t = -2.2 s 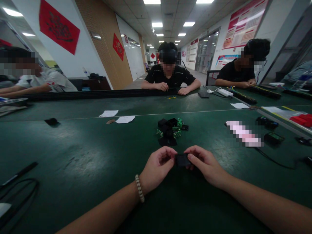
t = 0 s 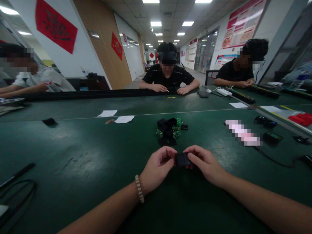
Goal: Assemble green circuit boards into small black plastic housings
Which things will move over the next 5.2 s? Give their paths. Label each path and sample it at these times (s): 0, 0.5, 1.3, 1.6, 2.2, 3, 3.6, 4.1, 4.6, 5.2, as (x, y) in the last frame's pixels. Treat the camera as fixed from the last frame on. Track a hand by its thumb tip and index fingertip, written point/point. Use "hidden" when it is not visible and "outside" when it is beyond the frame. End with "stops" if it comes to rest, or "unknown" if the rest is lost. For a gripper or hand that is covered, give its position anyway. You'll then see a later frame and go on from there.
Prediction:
right hand: (187, 154)/(183, 156) (187, 154)/(183, 155) (188, 153)/(183, 155) (188, 151)/(183, 155) (188, 151)/(184, 154) (190, 152)/(185, 152) (189, 152)/(185, 152) (189, 152)/(185, 152) (188, 154)/(185, 152) (186, 159)/(181, 148)

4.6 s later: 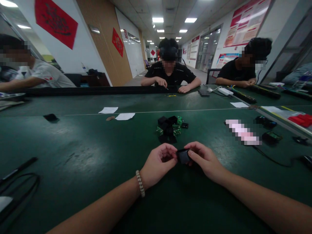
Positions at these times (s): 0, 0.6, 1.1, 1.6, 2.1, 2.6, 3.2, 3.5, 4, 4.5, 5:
small black plastic housing: (183, 156) (182, 155) (182, 155) (182, 156) (182, 154) (181, 152) stops
left hand: (179, 159)/(178, 153) (178, 159)/(177, 152) (177, 161)/(177, 153) (178, 160)/(177, 152) (176, 157)/(176, 151) (180, 161)/(178, 148) (177, 151)/(177, 145) (176, 152)/(175, 147) (183, 164)/(178, 147) (181, 159)/(180, 146) (178, 153)/(180, 151)
right hand: (188, 151)/(185, 150) (186, 156)/(181, 146) (186, 157)/(181, 148) (185, 158)/(182, 149) (185, 161)/(183, 149) (185, 161)/(185, 147) (188, 156)/(183, 145) (186, 158)/(184, 151) stops

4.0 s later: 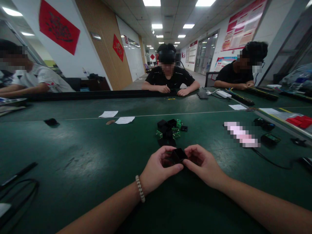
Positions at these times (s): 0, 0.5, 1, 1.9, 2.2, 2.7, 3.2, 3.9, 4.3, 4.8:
left hand: (182, 168)/(177, 151) (181, 163)/(179, 150) (177, 157)/(179, 155) (181, 165)/(177, 153) (178, 159)/(175, 148) (180, 165)/(175, 148) (180, 166)/(176, 150) (179, 167)/(176, 149) (179, 164)/(176, 151) (174, 158)/(172, 152)
right hand: (184, 162)/(185, 154) (184, 164)/(184, 150) (185, 164)/(181, 151) (185, 167)/(184, 150) (186, 160)/(186, 146) (186, 161)/(185, 147) (185, 166)/(183, 150) (184, 167)/(182, 147) (184, 166)/(183, 145) (187, 160)/(185, 151)

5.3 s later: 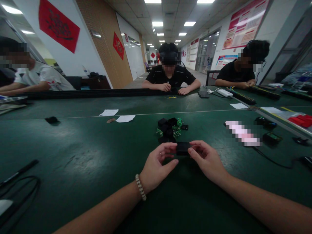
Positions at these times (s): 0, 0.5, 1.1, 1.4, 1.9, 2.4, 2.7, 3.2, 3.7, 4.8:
small black plastic housing: (183, 149) (180, 157) (176, 155) (176, 157) (176, 157) (173, 155) (173, 155) (174, 154) (175, 154) (172, 156)
green circuit board: (160, 133) (160, 133) (160, 133) (158, 133) (159, 130) (188, 149) (191, 149) (188, 152) stops
right hand: (188, 150)/(188, 145) (186, 150)/(189, 161) (174, 137)/(172, 135) (163, 132)/(155, 134) (162, 132)/(156, 127) (190, 158)/(188, 143) (191, 159)/(192, 147) (189, 161)/(186, 147) (189, 161)/(189, 147) (189, 159)/(187, 145)

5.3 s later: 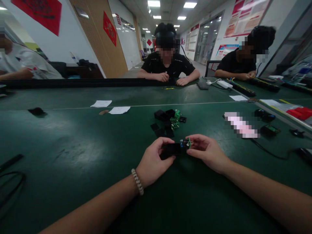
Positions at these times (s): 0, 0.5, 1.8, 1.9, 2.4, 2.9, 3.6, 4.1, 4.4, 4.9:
green circuit board: (186, 144) (186, 144) (182, 152) (181, 152) (183, 147) (184, 148) (179, 151) stops
left hand: (175, 158)/(175, 144) (173, 158)/(174, 145) (177, 160)/(177, 139) (175, 159)/(177, 139) (176, 159)/(178, 145) (173, 158)/(178, 144) (176, 160)/(179, 146) (175, 159)/(179, 145) (177, 162)/(180, 146) (178, 159)/(179, 154)
right hand: (188, 155)/(186, 140) (188, 155)/(186, 140) (185, 163)/(182, 149) (186, 163)/(182, 149) (187, 154)/(188, 151) (190, 151)/(186, 150) (189, 158)/(182, 157) stops

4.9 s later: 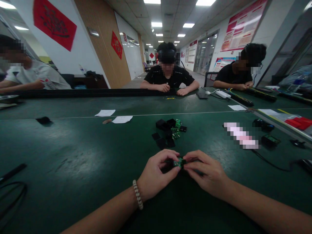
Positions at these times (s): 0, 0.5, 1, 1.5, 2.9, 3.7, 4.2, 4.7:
right hand: (189, 169)/(182, 168) (188, 169)/(182, 170) (188, 170)/(183, 170) (188, 170)/(183, 170) (188, 171)/(183, 161) (188, 171)/(182, 163) (188, 170)/(181, 163) (188, 169)/(180, 157)

